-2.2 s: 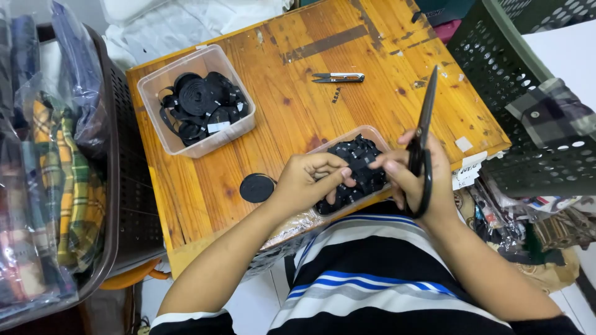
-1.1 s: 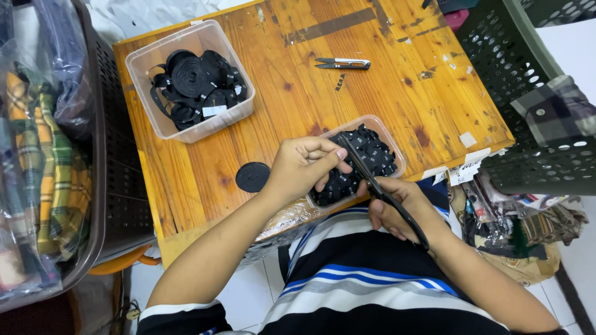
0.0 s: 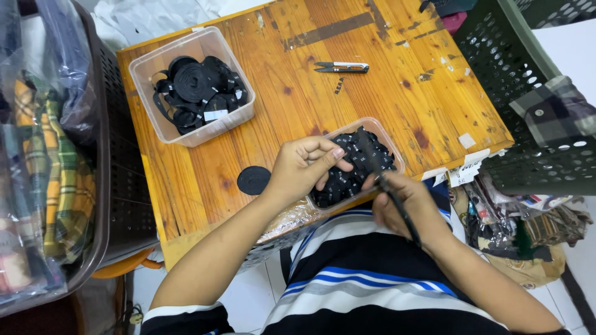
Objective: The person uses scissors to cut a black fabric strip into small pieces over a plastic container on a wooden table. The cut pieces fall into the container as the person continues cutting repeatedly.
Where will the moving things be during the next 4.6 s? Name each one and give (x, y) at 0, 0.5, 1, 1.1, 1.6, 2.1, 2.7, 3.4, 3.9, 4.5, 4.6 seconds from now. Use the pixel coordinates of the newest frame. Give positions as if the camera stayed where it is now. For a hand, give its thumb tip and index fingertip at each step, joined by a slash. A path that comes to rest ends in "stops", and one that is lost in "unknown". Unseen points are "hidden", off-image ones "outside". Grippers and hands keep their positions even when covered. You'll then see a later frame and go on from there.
large black scissors: (386, 184) (393, 145) (425, 170) (414, 189) (382, 187) (378, 186) (378, 186) (403, 154) (416, 135) (387, 189) (384, 188)
black fabric label strip: (341, 147) (351, 161) (347, 152) (345, 149) (344, 150) (345, 152) (345, 152) (353, 163) (364, 157) (344, 143) (343, 143)
left hand: (341, 150)/(346, 154) (353, 167)/(353, 148) (344, 154)/(348, 154) (341, 152)/(344, 152) (344, 154)/(348, 153) (345, 156)/(348, 156) (346, 156)/(349, 159) (351, 167)/(351, 150) (353, 167)/(358, 166) (338, 148)/(344, 152) (339, 148)/(343, 153)
right hand: (373, 195)/(362, 189) (356, 165)/(372, 137) (426, 209)/(398, 164) (409, 222)/(387, 184) (384, 198)/(363, 188) (378, 196)/(359, 186) (374, 195)/(358, 188) (370, 175)/(379, 152) (376, 152)/(395, 130) (374, 212)/(369, 188) (375, 210)/(366, 185)

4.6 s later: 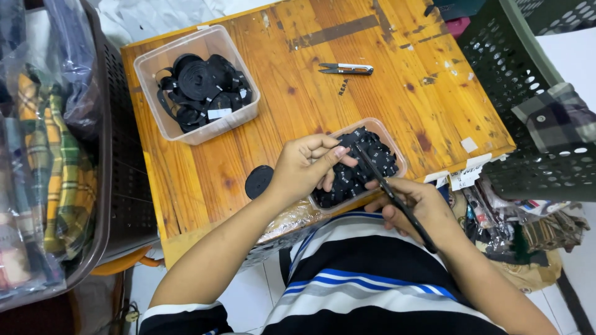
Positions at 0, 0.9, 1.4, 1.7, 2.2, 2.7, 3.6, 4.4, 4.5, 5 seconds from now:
large black scissors: (387, 190) (379, 185) (377, 184) (377, 184) (401, 146) (417, 138) (379, 184) stops
black fabric label strip: (347, 144) (347, 149) (347, 149) (347, 149) (353, 160) (365, 158) (342, 142) stops
left hand: (343, 149)/(347, 154) (347, 155)/(352, 155) (348, 156)/(352, 155) (348, 157)/(352, 156) (357, 173)/(357, 147) (351, 163)/(357, 160) (344, 152)/(348, 153) stops
right hand: (378, 212)/(369, 187) (378, 190)/(355, 185) (376, 189)/(357, 187) (376, 193)/(360, 190) (362, 169)/(375, 137) (380, 156)/(394, 129) (376, 197)/(362, 186) (374, 205)/(363, 188) (374, 205)/(363, 188) (371, 193)/(360, 191)

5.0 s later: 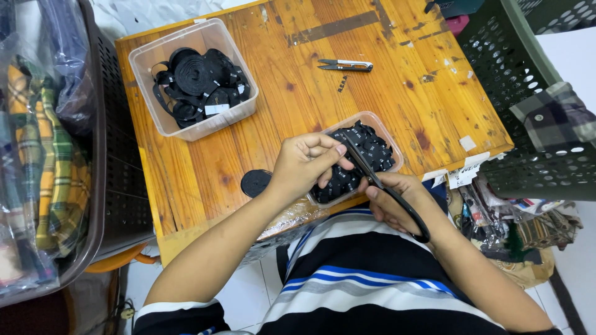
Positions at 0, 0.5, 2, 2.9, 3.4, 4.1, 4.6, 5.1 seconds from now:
large black scissors: (376, 182) (376, 182) (412, 161) (416, 165) (384, 191) (374, 183) stops
black fabric label strip: (341, 140) (341, 142) (362, 161) (356, 154) (345, 140) (339, 143) stops
left hand: (343, 147)/(347, 150) (344, 148)/(348, 151) (352, 163)/(357, 161) (348, 159)/(350, 157) (336, 147)/(342, 146) (340, 150)/(345, 151) stops
right hand: (369, 192)/(358, 190) (367, 194)/(359, 194) (375, 180)/(384, 145) (395, 188)/(394, 158) (376, 202)/(364, 194) (370, 188)/(357, 192) (366, 190)/(357, 193) (361, 197)/(354, 190)

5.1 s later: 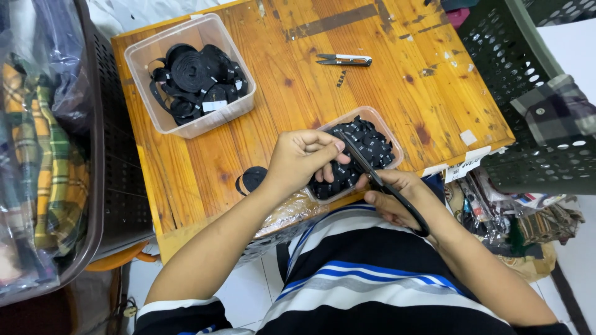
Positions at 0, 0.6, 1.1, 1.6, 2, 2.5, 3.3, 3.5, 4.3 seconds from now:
large black scissors: (376, 181) (402, 167) (398, 135) (413, 188) (381, 187) (390, 187) (381, 185) stops
black fabric label strip: (339, 138) (343, 141) (356, 153) (347, 145) (342, 137) (341, 134) (342, 139) stops
left hand: (341, 145)/(346, 146) (341, 145)/(346, 142) (351, 161)/(353, 149) (341, 149)/(344, 146) (336, 143)/(342, 140) (333, 141)/(338, 139) (340, 141)/(348, 150) (342, 143)/(349, 153) (343, 145)/(348, 156)
right hand: (360, 193)/(354, 186) (380, 179)/(376, 152) (362, 150)/(376, 120) (390, 216)/(378, 166) (374, 214)/(364, 177) (389, 202)/(380, 177) (387, 198)/(373, 177) (386, 200)/(373, 178) (385, 203)/(372, 182)

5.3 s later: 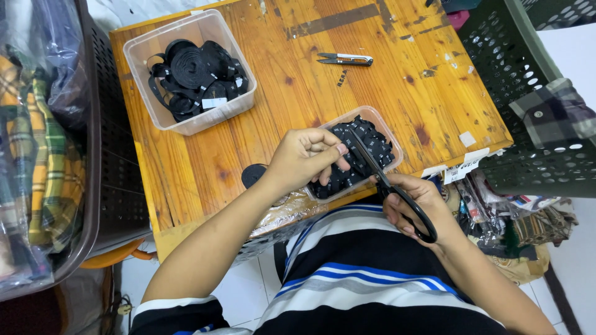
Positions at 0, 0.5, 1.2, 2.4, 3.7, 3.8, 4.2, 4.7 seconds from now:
large black scissors: (385, 184) (403, 178) (410, 137) (379, 182) stops
black fabric label strip: (345, 142) (345, 146) (368, 155) (347, 140) stops
left hand: (342, 149)/(347, 153) (341, 150)/(346, 153) (348, 162)/(356, 160) (341, 148)/(347, 148) stops
right hand: (387, 197)/(376, 179) (401, 189)/(394, 168) (384, 154)/(399, 126) (379, 194)/(366, 172) (377, 195)/(365, 173) (377, 196)/(364, 175) (383, 194)/(360, 180) (397, 199)/(357, 183)

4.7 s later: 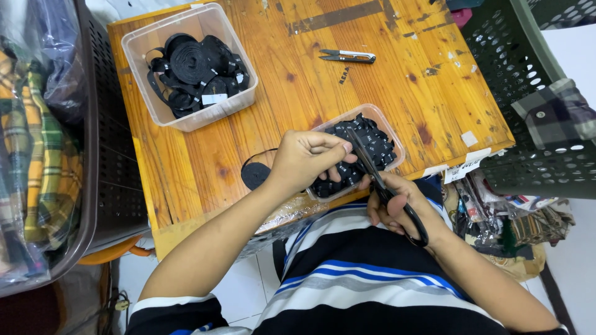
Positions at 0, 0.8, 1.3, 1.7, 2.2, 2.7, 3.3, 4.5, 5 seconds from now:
large black scissors: (381, 185) (379, 184) (378, 184) (401, 176) (391, 123) (433, 141) (371, 192) (366, 193) (363, 196)
black fabric label strip: (347, 139) (347, 139) (346, 140) (350, 140) (358, 149) (354, 137) (333, 130) (326, 151) (322, 151)
left hand: (345, 149)/(352, 149) (345, 150)/(352, 149) (346, 149)/(353, 149) (345, 147)/(352, 145) (356, 150)/(360, 149) (345, 145)/(348, 141) (323, 139)/(329, 141) (326, 159)/(336, 160) (325, 158)/(333, 163)
right hand: (400, 200)/(358, 183) (391, 196)/(361, 191) (387, 196)/(361, 192) (403, 187)/(380, 171) (358, 149)/(375, 117) (395, 164)/(424, 106) (365, 213)/(354, 181) (383, 210)/(350, 193) (372, 212)/(345, 194)

